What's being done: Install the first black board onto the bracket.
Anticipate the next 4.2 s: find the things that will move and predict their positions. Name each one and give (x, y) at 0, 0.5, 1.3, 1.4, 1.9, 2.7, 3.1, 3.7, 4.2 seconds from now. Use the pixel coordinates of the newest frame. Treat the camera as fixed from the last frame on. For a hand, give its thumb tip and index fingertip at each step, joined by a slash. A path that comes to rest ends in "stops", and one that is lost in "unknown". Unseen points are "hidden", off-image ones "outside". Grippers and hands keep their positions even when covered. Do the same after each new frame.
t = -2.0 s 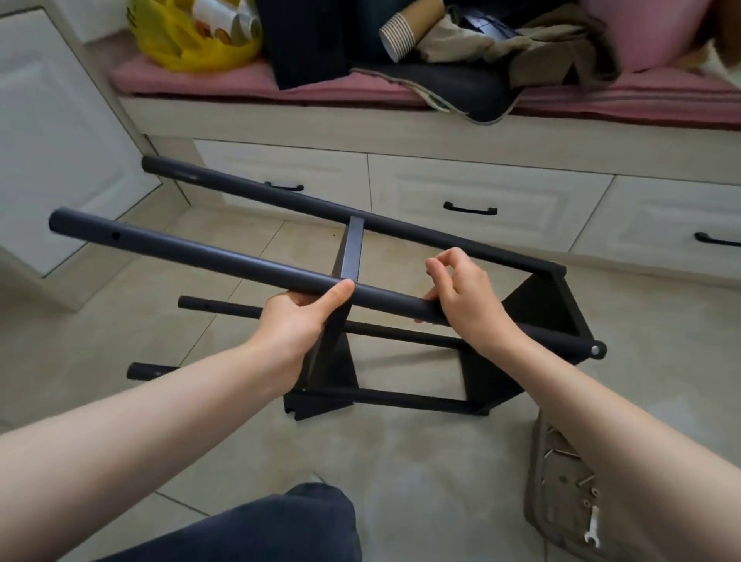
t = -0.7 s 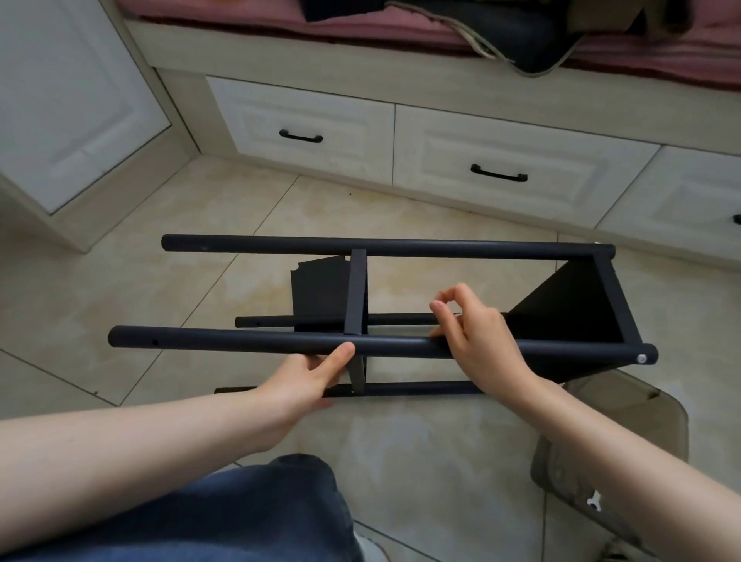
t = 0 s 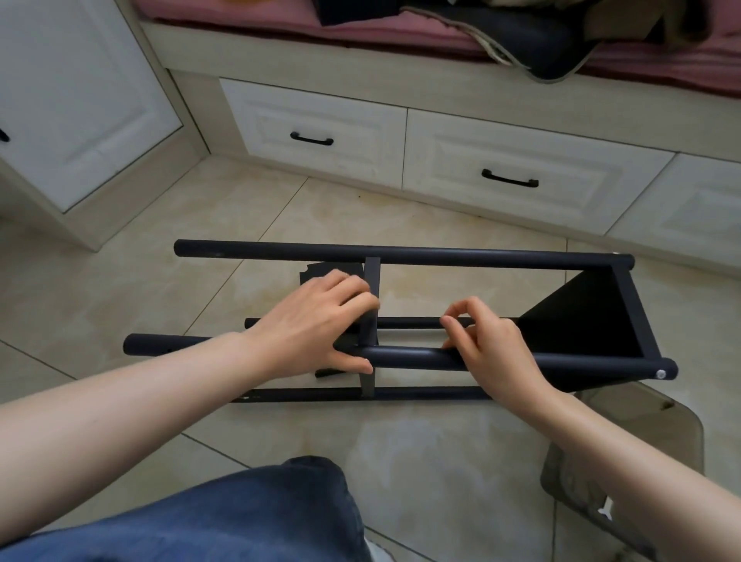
black four-pole rack frame: (423, 334) (424, 328) (423, 339) (421, 340) (415, 347) (421, 343) stops
black shelf board: (369, 324) (370, 318) (361, 336) (360, 337) (356, 345) (363, 343) stops
small silver nut: hidden (426, 268) (381, 282) (381, 285) (380, 291) (387, 288) (384, 287) (387, 289) (396, 287)
left hand: (373, 367)/(366, 312) (378, 369)/(385, 325) (375, 408)/(367, 363) (375, 411)/(362, 365) (370, 424)/(354, 369) (381, 419)/(349, 305) (377, 418)/(357, 299) (378, 412)/(382, 340) (383, 410)/(370, 345)
right hand: (443, 322)/(446, 321) (416, 272)/(429, 266) (376, 280)/(394, 278) (376, 281)/(396, 281) (374, 288)/(391, 285) (380, 287)/(402, 285) (377, 286)/(397, 283) (381, 292)/(400, 282) (390, 290)/(408, 283)

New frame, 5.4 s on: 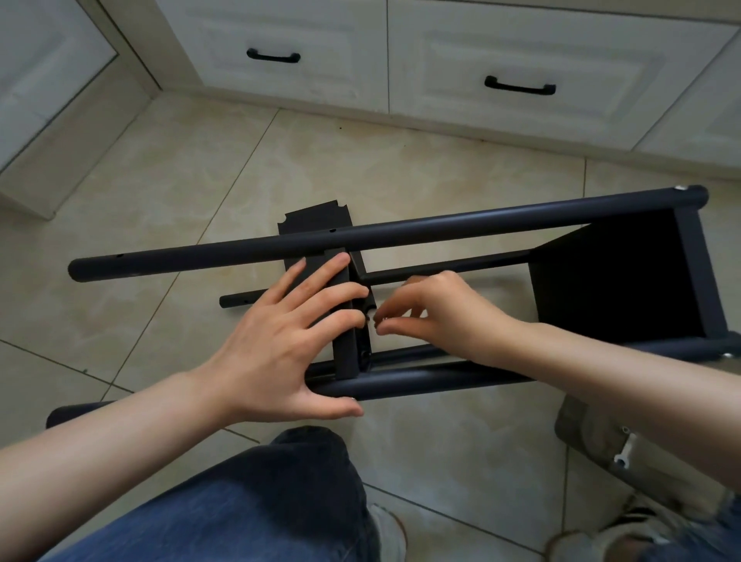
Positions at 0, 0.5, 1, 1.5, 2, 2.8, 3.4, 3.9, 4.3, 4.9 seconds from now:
left hand: (369, 401)/(361, 316) (370, 395)/(356, 320) (371, 403)/(354, 330) (372, 409)/(360, 332) (371, 413)/(359, 335) stops
right hand: (376, 326)/(372, 316) (350, 351)/(349, 353) (352, 363)/(354, 371) (354, 369)/(353, 374) (353, 370)/(349, 377) (352, 375)/(349, 383) stops

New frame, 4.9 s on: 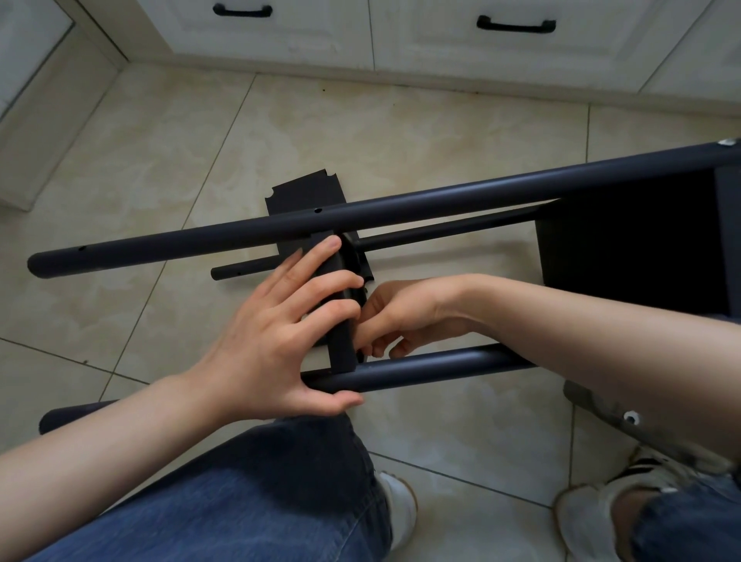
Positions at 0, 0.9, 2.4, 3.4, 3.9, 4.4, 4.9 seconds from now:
black four-pole rack frame: (417, 267) (415, 264) (415, 264) (414, 264) (415, 265) (425, 258) (437, 263)
black shelf board: (340, 298) (341, 294) (340, 294) (340, 293) (339, 293) (338, 279) (339, 261)
left hand: (367, 389)/(356, 308) (368, 384)/(352, 306) (366, 383)/(355, 303) (367, 381)/(354, 301) (365, 379)/(349, 302) (352, 368)/(339, 287) (354, 347)/(360, 306)
right hand: (348, 349)/(348, 356) (348, 346)/(352, 356) (348, 346)/(353, 351) (346, 346)/(348, 349) (345, 343)/(350, 352) (350, 325)/(381, 350) (378, 359)/(387, 347)

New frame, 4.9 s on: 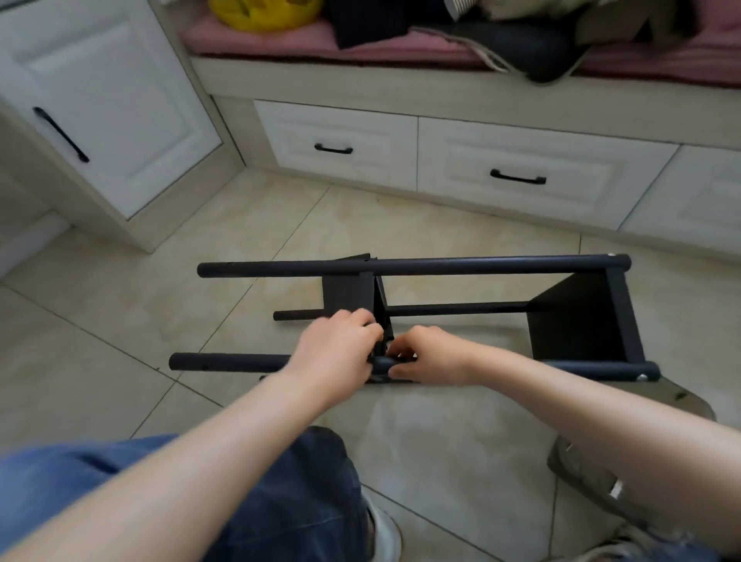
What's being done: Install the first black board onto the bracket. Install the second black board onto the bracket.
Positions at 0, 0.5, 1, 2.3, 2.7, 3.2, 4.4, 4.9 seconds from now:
black four-pole rack frame: (434, 313) (427, 320) (425, 317) (420, 228) (444, 237) (477, 256) (529, 262) (532, 259)
black shelf board: (373, 301) (368, 318) (373, 310) (386, 187) (432, 180) (486, 209) (537, 236) (519, 238)
left hand: (373, 357)/(381, 333) (344, 363)/(341, 368) (334, 336)/(329, 334) (382, 128)/(359, 111) (419, 139)/(405, 115) (431, 201)/(437, 164) (446, 291)/(411, 305) (539, 328)/(536, 324)
right hand: (388, 370)/(395, 368) (404, 365)/(394, 359) (426, 339)/(403, 331) (471, 212)/(448, 199) (551, 152)/(552, 136) (572, 194)/(564, 143) (628, 261)/(621, 239) (622, 265)/(640, 238)

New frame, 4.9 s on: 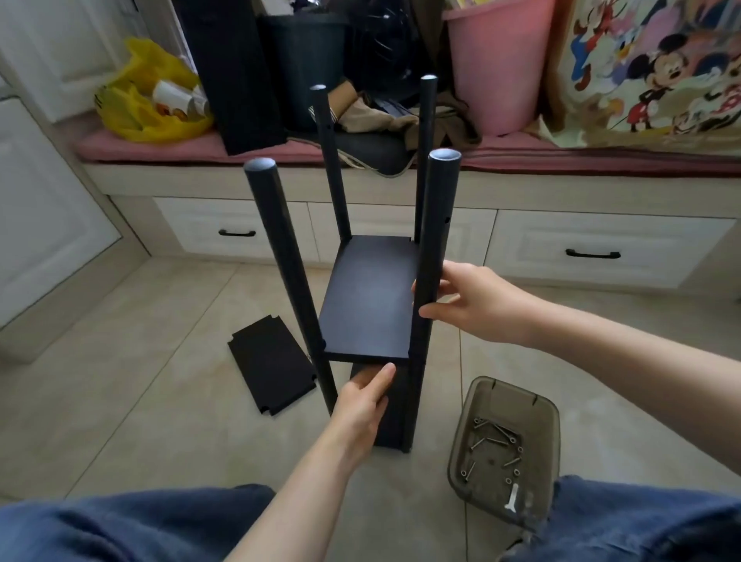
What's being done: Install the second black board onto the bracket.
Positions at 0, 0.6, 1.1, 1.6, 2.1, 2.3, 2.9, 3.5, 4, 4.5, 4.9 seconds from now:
silver bolt: (470, 470) (470, 470) (470, 470) (470, 470) (470, 470) (470, 470) (475, 461) (480, 451) (442, 373) (433, 373) (430, 375)
left hand: (397, 366)/(396, 364) (411, 361)/(413, 352) (404, 350)/(402, 345) (407, 356)/(404, 348) (417, 367)/(413, 354) (417, 367)/(411, 354) (414, 366)/(407, 356) (414, 364)/(407, 356) (401, 355)/(410, 354) stops
right hand: (417, 310)/(412, 292) (417, 308)/(412, 292) (416, 305)/(414, 290) (420, 316)/(417, 303) (478, 412)/(478, 406) (487, 465)/(482, 462) (467, 485)/(469, 480) (484, 449)/(489, 452) (445, 386)/(450, 382) (439, 386)/(443, 383) (434, 384)/(439, 379)

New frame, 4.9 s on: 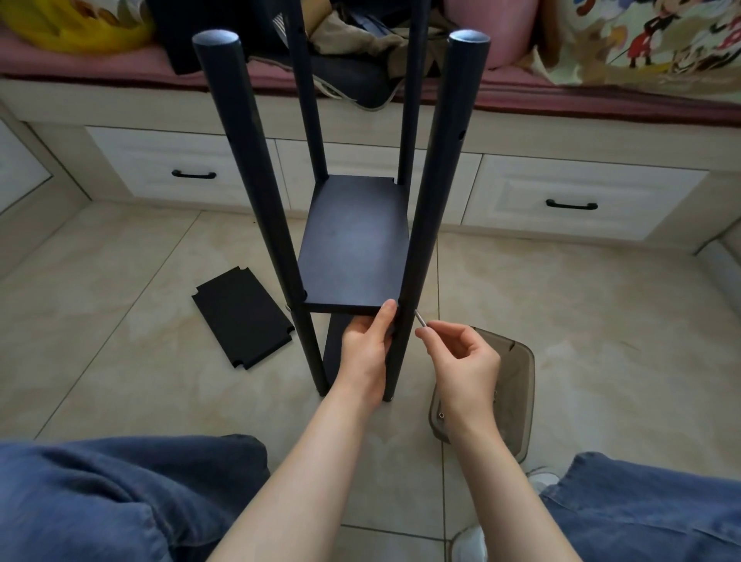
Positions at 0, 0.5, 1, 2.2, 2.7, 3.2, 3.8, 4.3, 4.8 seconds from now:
right hand: (423, 330)/(429, 325) (418, 316)/(422, 310) (417, 315)/(420, 308) (419, 320)/(420, 317) (420, 318)/(419, 313) (420, 321)/(420, 315) (421, 315)/(423, 306) stops

